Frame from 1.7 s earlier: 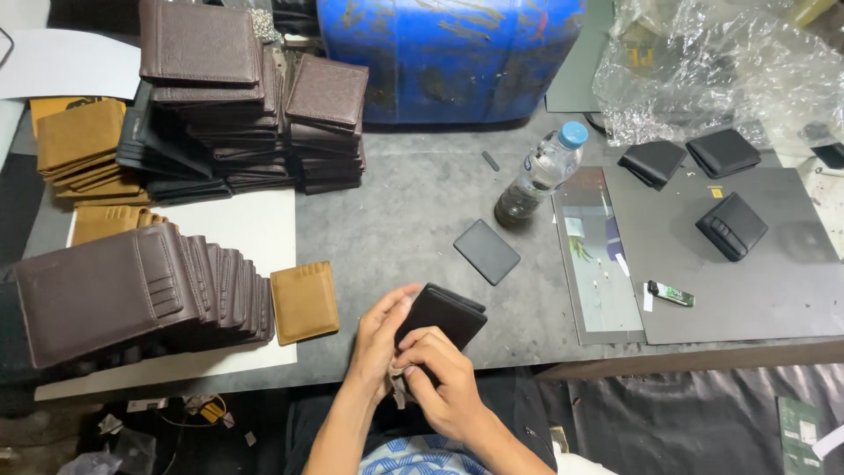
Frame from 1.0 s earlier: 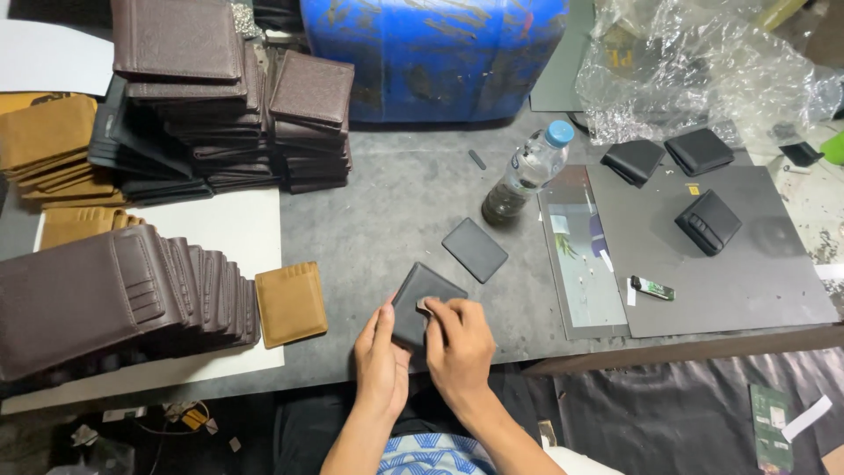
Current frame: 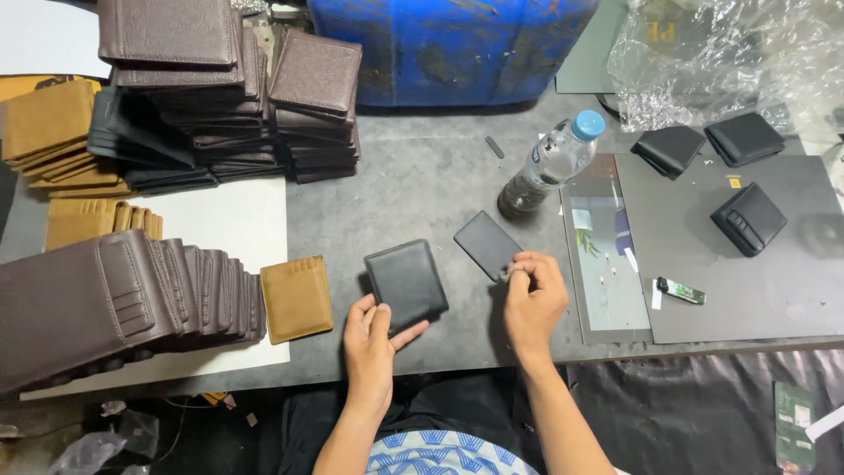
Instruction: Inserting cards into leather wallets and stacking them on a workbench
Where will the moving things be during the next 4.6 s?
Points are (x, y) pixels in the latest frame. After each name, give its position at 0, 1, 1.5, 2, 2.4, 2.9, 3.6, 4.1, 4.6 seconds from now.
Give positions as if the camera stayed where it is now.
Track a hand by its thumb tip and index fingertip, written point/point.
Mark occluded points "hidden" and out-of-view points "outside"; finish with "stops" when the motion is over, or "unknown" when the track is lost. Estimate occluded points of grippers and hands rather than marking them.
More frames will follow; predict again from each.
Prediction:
black leather wallet: (406, 284) (439, 286) (439, 286) (429, 293) (429, 305) (437, 308) (441, 306) (441, 307) (432, 305)
black card holder insert: (489, 245) (469, 291) (422, 311) (374, 289) (379, 295) (393, 307) (404, 306) (413, 304) (403, 302)
small gray cleaning rag: (508, 273) (518, 307) (460, 352) (464, 326) (465, 317) stops
left hand: (382, 307)/(383, 298) (415, 293)/(418, 276) (394, 301)/(398, 290) (360, 279)/(367, 277) (374, 273)/(380, 265) (385, 279)/(397, 281) (412, 270)/(410, 238) (399, 271)/(412, 227) (338, 266)/(365, 223)
right hand: (523, 276)/(509, 278) (494, 297)/(500, 300) (436, 338)/(432, 335) (432, 331)/(463, 280) (442, 345)/(452, 267) (451, 347)/(449, 275) stops

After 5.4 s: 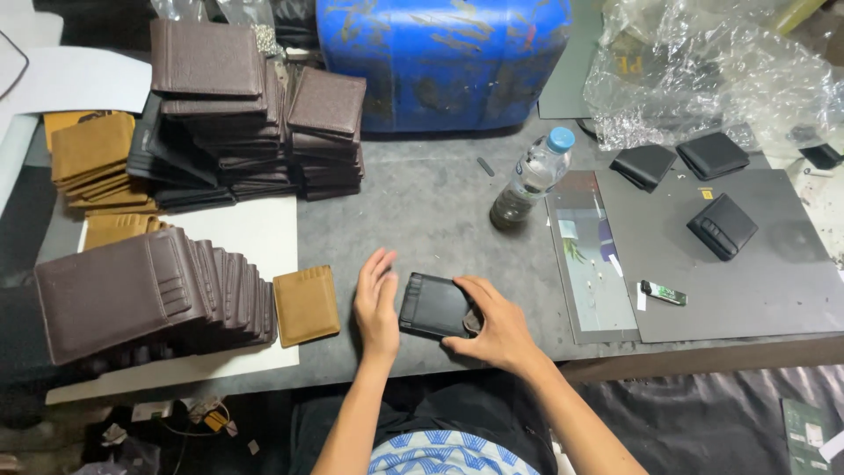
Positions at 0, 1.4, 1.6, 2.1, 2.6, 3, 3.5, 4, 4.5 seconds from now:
black leather wallet: (438, 307) (397, 304) (404, 337) (381, 319) (418, 324) (393, 350) (227, 438) outside (5, 315)
black card holder insert: (411, 300) hidden hidden hidden hidden (355, 339) (175, 449) outside outside
left hand: (394, 276)/(385, 249) (365, 304)/(409, 277) (375, 307)/(411, 283) (335, 303)/(369, 283) (386, 308)/(381, 287) (337, 370)/(335, 341) (180, 468)/(166, 436) outside outside
right hand: (447, 344)/(454, 280) (372, 364)/(376, 294) (407, 305)/(412, 258) (452, 335)/(423, 320) (424, 347)/(429, 329) (424, 336)/(407, 330) (244, 428)/(236, 432) (162, 470)/(155, 471) (191, 447)/(186, 449)

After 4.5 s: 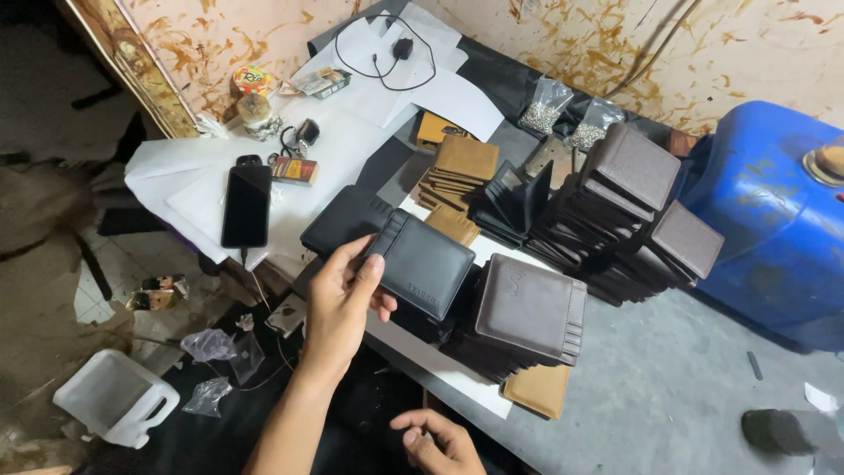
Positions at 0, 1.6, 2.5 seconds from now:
black card holder insert: (388, 237) (464, 283) (463, 279)
left hand: (376, 258)/(377, 238) (404, 276)/(383, 249) (390, 295)/(377, 256)

